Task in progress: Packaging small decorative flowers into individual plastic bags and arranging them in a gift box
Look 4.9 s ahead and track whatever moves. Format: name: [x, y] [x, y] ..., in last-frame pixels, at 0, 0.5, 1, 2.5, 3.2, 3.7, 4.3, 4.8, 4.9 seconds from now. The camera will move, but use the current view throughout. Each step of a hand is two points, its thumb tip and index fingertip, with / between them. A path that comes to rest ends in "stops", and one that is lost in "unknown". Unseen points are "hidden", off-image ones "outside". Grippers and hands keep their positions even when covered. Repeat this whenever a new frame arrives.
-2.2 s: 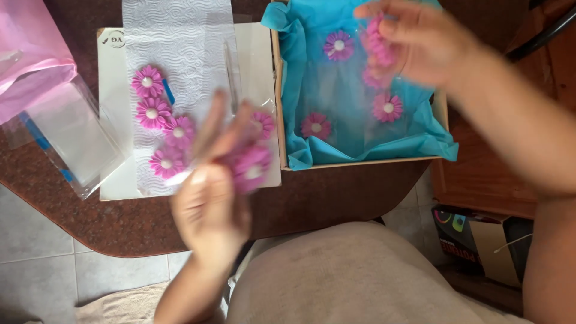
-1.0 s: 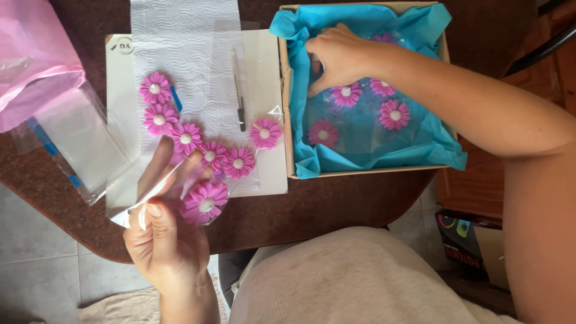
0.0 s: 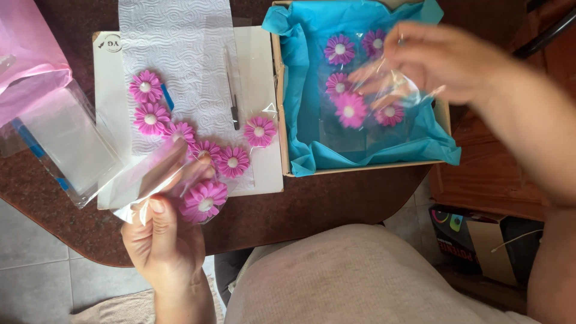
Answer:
pink flower in clear bag: [204, 202] [212, 198] [209, 203] [353, 129] [395, 135] [400, 138] stops
pink flower in clear bag: [350, 110] [345, 120] stops
left hand: [161, 203]/[176, 171] [170, 197]/[185, 164] [166, 204]/[179, 172] [381, 108]/[398, 104] [382, 142]/[377, 135] [364, 137]/[378, 96] [347, 166]/[375, 159] [349, 107]/[359, 104] [352, 105]/[363, 104]
right hand: [388, 56]/[390, 60] [388, 128]/[378, 110] [371, 127]/[373, 130] [398, 212]/[389, 157] [402, 210]/[395, 158] [404, 213]/[395, 160] [404, 142]/[399, 127] [410, 72]/[409, 69] [404, 64]/[409, 68]

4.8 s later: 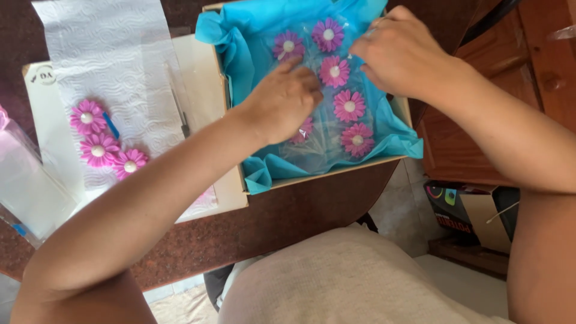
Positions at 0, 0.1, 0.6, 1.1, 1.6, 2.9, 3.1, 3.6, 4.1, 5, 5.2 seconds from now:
pink flower in clear bag: [209, 143] [209, 143] [209, 143] [209, 143] [209, 143] [201, 145] [190, 118] [337, 117] [326, 147] [313, 153] [313, 153]
left hand: [307, 108]/[317, 104] [310, 106]/[321, 104] [319, 107]/[326, 96] [290, 154]/[281, 111] [300, 135]/[286, 96] [194, 118]/[188, 107] [224, 75]/[228, 90] [293, 116]/[278, 124] [286, 162]/[287, 158] [259, 199]/[221, 147] [279, 194]/[241, 136]
right hand: [366, 64]/[364, 61] [361, 54]/[366, 58] [368, 37]/[371, 47] [338, 153]/[333, 115] [339, 145]/[327, 103] [335, 228]/[322, 208] [362, 137]/[340, 76] [329, 128]/[318, 123] [322, 167]/[318, 148] [343, 170]/[347, 161] [348, 157]/[358, 156]

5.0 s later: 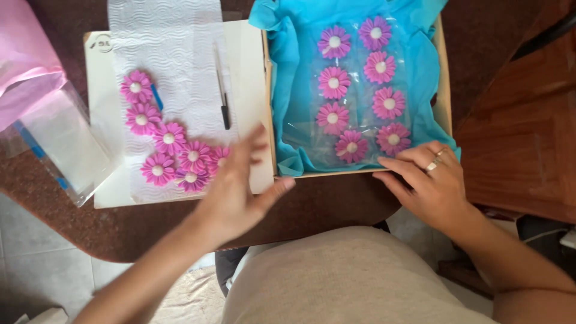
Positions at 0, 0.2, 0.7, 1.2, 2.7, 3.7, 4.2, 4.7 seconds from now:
cardboard gift box lined with blue tissue: [358, 88] [368, 75] [393, 28] [244, 2] stops
small clear plastic bag: hidden hidden hidden [211, 65] [212, 27] [134, 41] outside [118, 4]
left hand: [290, 184]/[261, 128] [311, 181]/[281, 120] [330, 186]/[308, 128] [121, 219]/[86, 213] [99, 222]/[93, 218] [138, 74]/[112, 54] [83, 54]/[90, 42] [62, 57]/[55, 36]
right hand: [375, 169]/[381, 159] [381, 156]/[392, 156] [398, 77]/[410, 70] [270, 203]/[254, 171] [218, 13]/[214, 5] [120, 5]/[128, 13] outside outside

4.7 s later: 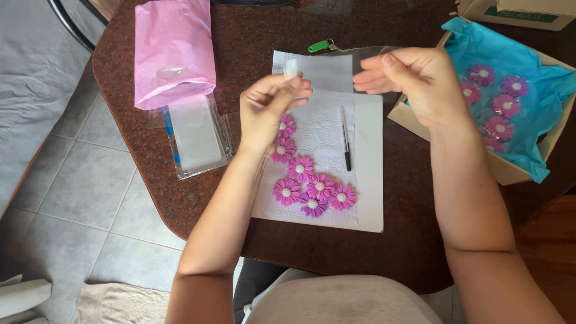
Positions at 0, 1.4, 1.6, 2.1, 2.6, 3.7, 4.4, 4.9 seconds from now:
clear pen with black cap: [346, 139] [346, 139] [349, 138] [422, 62] [389, 76] [334, 96] [345, 114] [351, 112]
small clear plastic bag: [337, 70] [321, 95] [321, 96] [326, 95] [334, 100] [330, 114] [328, 115] [332, 124]
left hand: [296, 87]/[298, 76] [310, 87]/[305, 78] [311, 85]/[305, 76] [315, 94]/[311, 84] [327, 103]/[324, 94] [325, 104]/[330, 83] [316, 96]/[317, 91] [348, 128]/[341, 106]
right hand: [380, 58]/[362, 63] [342, 145]/[351, 141] [344, 147]/[356, 153] [429, 50]/[425, 50] [379, 63]/[387, 71] [339, 85]/[351, 74] [344, 87]/[343, 79] [348, 86]/[351, 80]

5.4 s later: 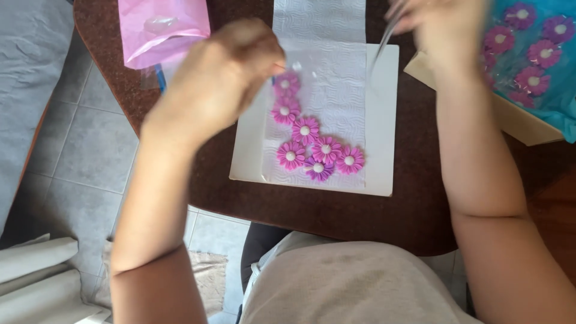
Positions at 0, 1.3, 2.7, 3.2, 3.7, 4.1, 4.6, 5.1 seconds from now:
clear pen with black cap: [383, 43] [361, 98] stops
pink flower with white center: [285, 85] outside [295, 111] [471, 40] outside [477, 47] [469, 55] [469, 55]
small clear plastic bag: [292, 97] [286, 98] [304, 69] [470, 18] outside [476, 31] [467, 43] [463, 39]
left hand: [279, 68]/[272, 69] [276, 69]/[271, 78] [318, 32]/[313, 35] unknown
right hand: [406, 22]/[401, 3] outside unknown

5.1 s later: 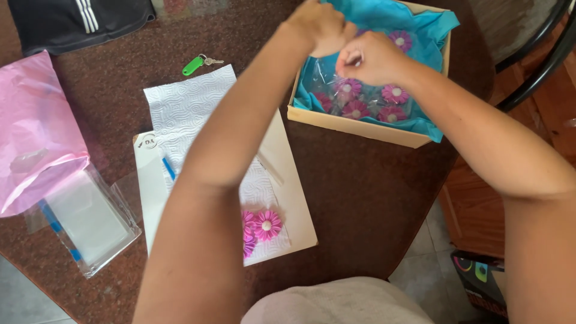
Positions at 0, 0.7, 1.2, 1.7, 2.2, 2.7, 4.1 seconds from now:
small clear plastic bag: [90, 223] [90, 223] [90, 223] [90, 223] [90, 223] [86, 214] [43, 244]
left hand: [356, 25]/[329, 41] [304, 69]/[293, 70] [55, 201]/[48, 174] [80, 244]/[83, 241] [97, 223]/[96, 228] [109, 222]/[97, 214] [57, 234]/[25, 232]
right hand: [340, 72]/[336, 73] [313, 62]/[313, 58] [310, 66]/[308, 53] [214, 216]/[202, 204] [208, 255]/[189, 243] [207, 272]/[189, 262] [192, 264]/[169, 235]

